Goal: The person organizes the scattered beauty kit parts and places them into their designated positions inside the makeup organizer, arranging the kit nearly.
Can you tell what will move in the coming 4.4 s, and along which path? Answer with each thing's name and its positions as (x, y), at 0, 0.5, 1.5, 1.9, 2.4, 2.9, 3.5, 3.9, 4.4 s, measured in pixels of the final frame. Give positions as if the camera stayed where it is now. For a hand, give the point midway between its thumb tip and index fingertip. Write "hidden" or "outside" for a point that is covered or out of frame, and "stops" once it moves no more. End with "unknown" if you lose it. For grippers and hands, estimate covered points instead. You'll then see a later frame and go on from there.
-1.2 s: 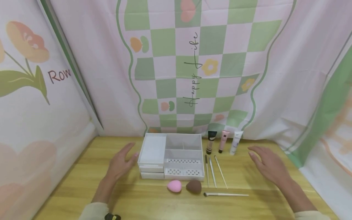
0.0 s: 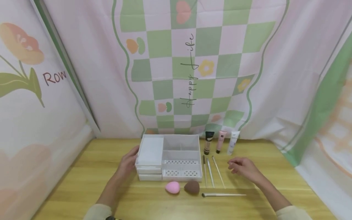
thin white makeup brush with small tip: (218, 172) (218, 172) (219, 173) (219, 172) (221, 172) (220, 171) (218, 166) (215, 162) (209, 157)
right hand: (237, 164) (232, 173) (230, 182) (229, 181) (230, 181) (229, 179) (226, 173) (222, 170) (216, 166)

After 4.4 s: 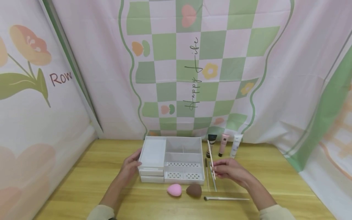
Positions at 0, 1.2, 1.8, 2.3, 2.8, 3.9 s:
thin white makeup brush with small tip: (212, 159) (193, 149) (185, 147) (175, 147) (164, 148) (154, 149)
right hand: (219, 168) (200, 158) (192, 154) (182, 153) (170, 153) (160, 153)

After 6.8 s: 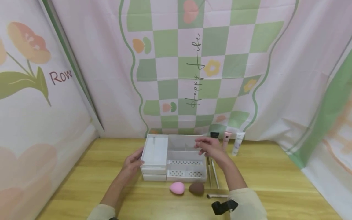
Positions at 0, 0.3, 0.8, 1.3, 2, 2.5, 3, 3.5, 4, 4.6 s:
right hand: (203, 142) (215, 146) (223, 156) (224, 168) (224, 178) (224, 180) (225, 180) (224, 179) (225, 178) (224, 172)

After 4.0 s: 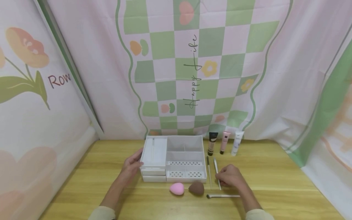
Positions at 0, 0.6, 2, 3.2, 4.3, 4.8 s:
white makeup brush with thicker handle: (217, 173) (216, 168) (200, 158) (179, 154) (163, 149) (159, 150)
right hand: (225, 178) (223, 172) (207, 162) (186, 157) (170, 153) (166, 153)

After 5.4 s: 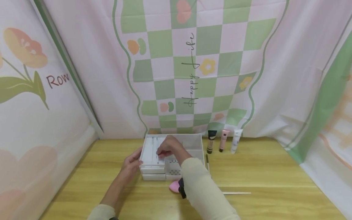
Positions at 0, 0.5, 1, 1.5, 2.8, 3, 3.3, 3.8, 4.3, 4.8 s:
right hand: (165, 153) (166, 153) (166, 153) (169, 150) (213, 147) (217, 149) (219, 153) (220, 161) (219, 169) (216, 174)

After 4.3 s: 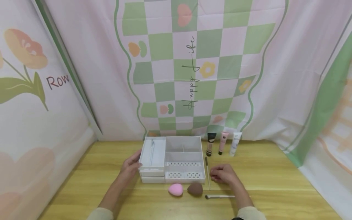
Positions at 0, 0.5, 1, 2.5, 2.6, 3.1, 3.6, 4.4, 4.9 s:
slim makeup brush with dark spoolie tip: (208, 173) (208, 174) (210, 174) (213, 178) (213, 177) (213, 175) (213, 167) (203, 162) (195, 158)
right hand: (218, 171) (215, 176) (215, 176) (217, 178) (217, 178) (218, 172) (219, 165) (208, 160) (201, 156)

